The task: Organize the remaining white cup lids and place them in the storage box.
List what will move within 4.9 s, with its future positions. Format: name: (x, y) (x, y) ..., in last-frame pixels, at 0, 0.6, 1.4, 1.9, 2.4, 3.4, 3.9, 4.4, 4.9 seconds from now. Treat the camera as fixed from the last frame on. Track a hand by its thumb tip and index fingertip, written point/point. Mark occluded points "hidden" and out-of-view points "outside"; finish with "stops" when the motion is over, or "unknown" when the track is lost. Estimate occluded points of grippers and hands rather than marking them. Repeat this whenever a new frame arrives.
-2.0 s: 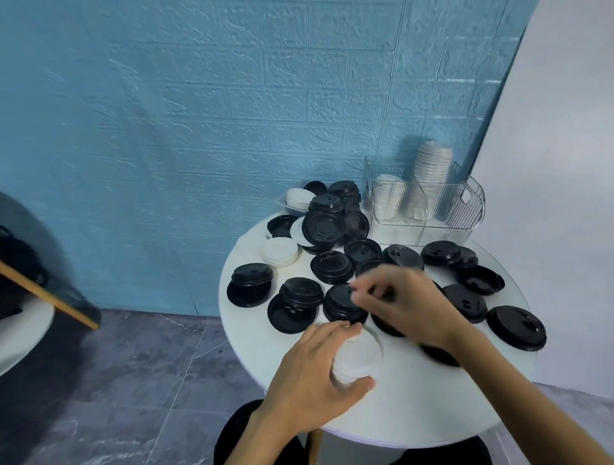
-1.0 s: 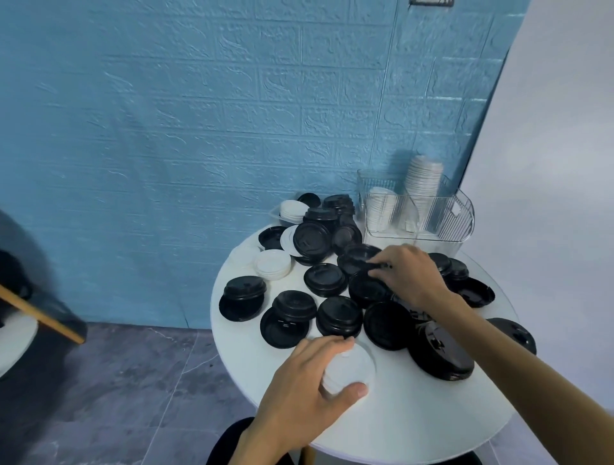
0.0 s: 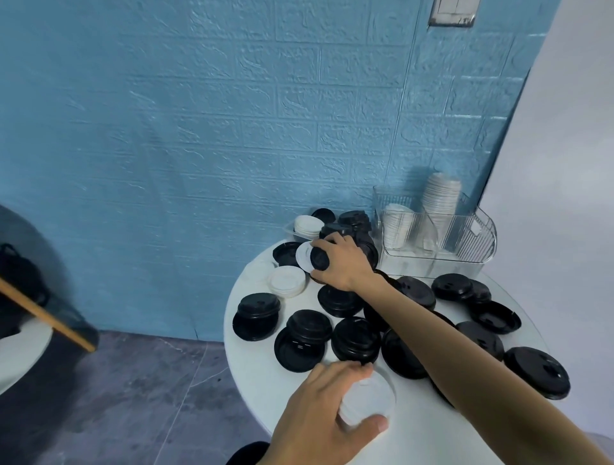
stack of white cup lids: (366, 398) (367, 399) (367, 398) (366, 398) (364, 396) (360, 410) (360, 412) (365, 411) (337, 343)
white cup lid: (305, 256) (305, 256) (308, 259) (303, 259) (369, 315) (362, 401) (363, 404) (367, 402) (338, 340)
black cup lid: (323, 257) (374, 285) (387, 298) stops
left hand: (390, 425)/(379, 366) (392, 427)/(383, 369) (391, 424)/(383, 365) (389, 427)/(384, 365) (389, 431)/(377, 364) (392, 455)/(369, 352) (384, 443)/(371, 353) (384, 450)/(371, 363) (355, 376)/(340, 306)
right hand: (311, 274)/(312, 244) (366, 302)/(360, 263) (298, 261)/(304, 236) (291, 273)/(296, 248) (347, 344)/(344, 288) (346, 413)/(336, 370) (347, 419)/(335, 372) (349, 437)/(358, 385) (352, 307)/(347, 296)

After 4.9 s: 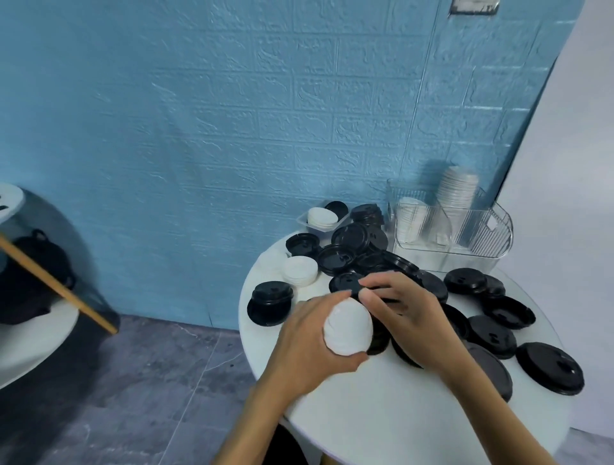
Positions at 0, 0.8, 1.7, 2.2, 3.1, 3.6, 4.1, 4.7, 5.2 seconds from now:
stack of white cup lids: (347, 329) (316, 303) (277, 291) (278, 290) (322, 303) (341, 322) (342, 319) (349, 319) (348, 327)
white cup lid: (348, 325) (316, 295) (276, 288) (277, 287) (322, 299) hidden hidden hidden hidden
short stack of white lids: (299, 270) (299, 270) (290, 264) (297, 271) (353, 252) (367, 284) (369, 292) (355, 308) (352, 319)
left hand: (365, 360)/(352, 293) (348, 332)/(322, 272) (306, 312)/(279, 267) (306, 312)/(281, 269) (353, 333)/(326, 279) (373, 350)/(350, 295) (378, 343)/(350, 292) (391, 350)/(348, 276) (386, 350)/(344, 292)
right hand: (363, 293)/(359, 283) (315, 292)/(318, 270) (292, 280)/(279, 252) (307, 295)/(292, 258) (336, 280)/(348, 230) (344, 309)/(357, 258) (347, 303)/(368, 267) (356, 323)/(342, 293) (351, 313)/(339, 298)

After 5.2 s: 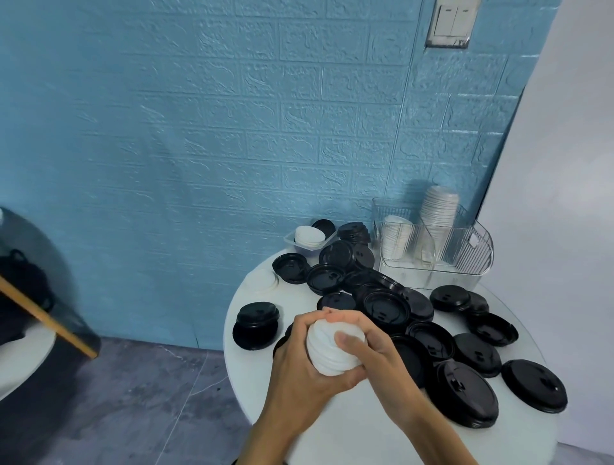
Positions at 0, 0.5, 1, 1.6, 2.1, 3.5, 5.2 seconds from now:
stack of white cup lids: (333, 351) (300, 332) (283, 333) (269, 334) (292, 327) (363, 297) (399, 213)
short stack of white lids: (337, 342) (301, 321) (280, 323) (265, 324) (291, 318) hidden hidden
white cup lid: (261, 279) (261, 279) (261, 279) (262, 280) (309, 268) hidden hidden
left hand: (372, 374)/(329, 314) (328, 348)/(297, 305) (306, 348)/(275, 303) (289, 347)/(262, 305) (317, 343)/(288, 299) (387, 301)/(361, 260) (408, 226)/(393, 197)
right hand: (336, 337)/(324, 321) (298, 321)/(290, 299) (258, 269)/(253, 246) (245, 292)/(255, 266) (292, 275)/(291, 247) (377, 271)/(360, 265) (399, 202)/(400, 207)

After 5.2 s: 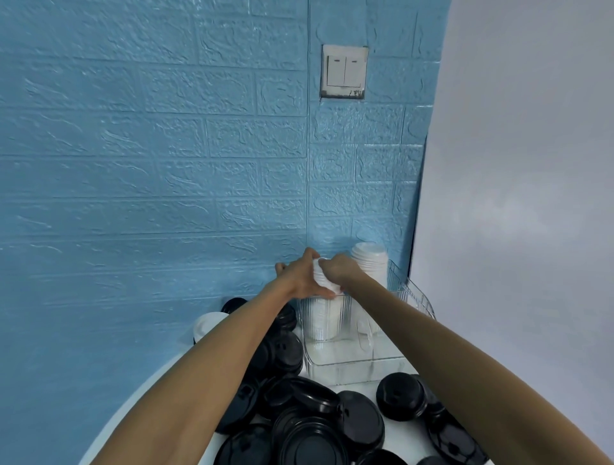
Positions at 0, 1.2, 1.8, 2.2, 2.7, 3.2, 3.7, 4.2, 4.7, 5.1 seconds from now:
stack of white cup lids: (326, 278) (321, 285) (320, 289) (320, 294) (319, 285) (326, 286) stops
small clear plastic tub: (211, 347) (211, 347) (211, 347) (211, 347) (211, 347) (211, 347) (211, 347) (212, 354) (215, 357) (213, 363)
left hand: (337, 296)/(317, 260) (326, 273)/(316, 259) (320, 277)/(319, 270) (321, 286)/(319, 278) (318, 280)/(316, 264) (218, 287)/(218, 280) (210, 330)/(198, 319) (207, 331)/(200, 318) (207, 340)/(203, 337) (203, 333)/(200, 331)
right hand: (323, 267)/(326, 270) (323, 265)/(324, 267) (314, 269)/(328, 266) (318, 274)/(329, 274) (321, 272)/(329, 269) (228, 275)/(232, 264) (218, 330)/(227, 309) (219, 331)/(226, 297) (218, 337)/(231, 330) (218, 334)/(232, 325)

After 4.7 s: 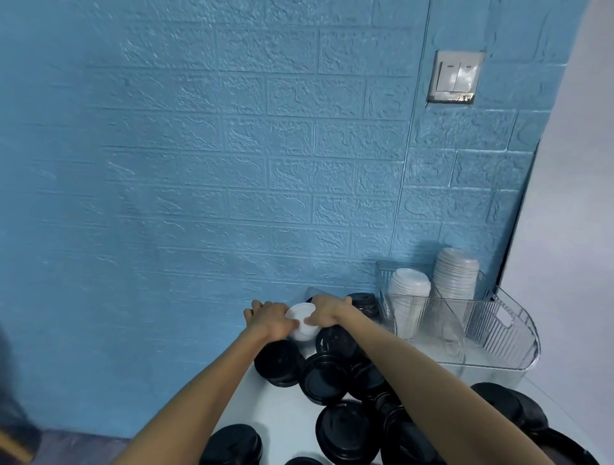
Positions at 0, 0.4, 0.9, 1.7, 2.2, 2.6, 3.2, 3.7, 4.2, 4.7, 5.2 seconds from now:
small white cup lid: (302, 315) (305, 316) (302, 313) (307, 310) (315, 297) (317, 292) (313, 301) (324, 306) (339, 304) (403, 266) (402, 269)
small white cup lid: (304, 333) (304, 333) (304, 333) (307, 341) (303, 328) (298, 322) (312, 308) (329, 316) (348, 311) hidden hidden
small clear plastic tub: (307, 336) (307, 340) (304, 347) (306, 350) (304, 340) stops
left hand: (296, 320)/(290, 318) (293, 313)/(289, 312) (284, 318)/(286, 319) (285, 325)/(284, 325) (288, 319)/(285, 320) (287, 311)/(283, 312) (303, 286)/(307, 293) (315, 315)/(321, 309) (325, 320)/(333, 297) (341, 331)/(340, 313) (364, 350)/(354, 317)
right hand: (305, 319)/(315, 315) (306, 317)/(319, 310) (310, 315)/(315, 305) (311, 307)/(318, 308) (319, 297)/(320, 300) (318, 292)/(325, 297) (312, 304)/(317, 293) (314, 312)/(309, 306) (323, 325)/(328, 298) (384, 269)/(410, 257) (390, 271)/(411, 256)

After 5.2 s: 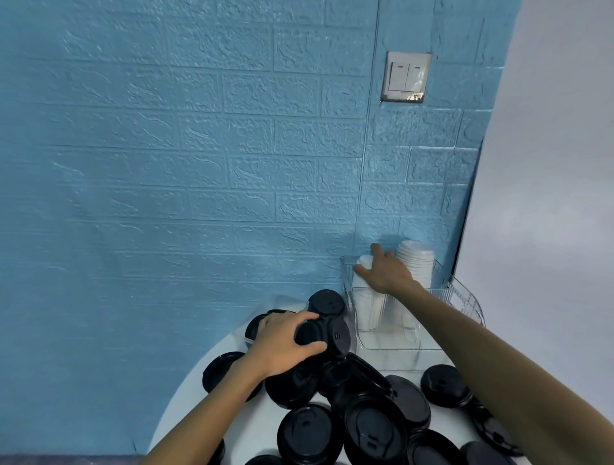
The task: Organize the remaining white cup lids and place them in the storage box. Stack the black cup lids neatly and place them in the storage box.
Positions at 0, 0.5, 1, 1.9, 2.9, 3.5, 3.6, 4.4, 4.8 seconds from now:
small white cup lid: (365, 263) (363, 264) (364, 263) (379, 270) stops
black cup lid: (309, 334) (295, 315) (300, 323) hidden (305, 379) stops
short stack of black lids: (218, 451) (218, 451) (218, 451) (218, 451) (218, 451) (218, 451) (218, 451) (222, 449) outside
left hand: (326, 343)/(319, 312) (315, 332)/(308, 299) (315, 342)/(317, 306) (341, 397)/(341, 359) outside outside outside/(266, 463) (263, 455)/(230, 417) outside
right hand: (353, 265)/(373, 249) (356, 265)/(369, 257) (358, 265)/(370, 256) (453, 450)/(441, 424) outside outside outside outside outside

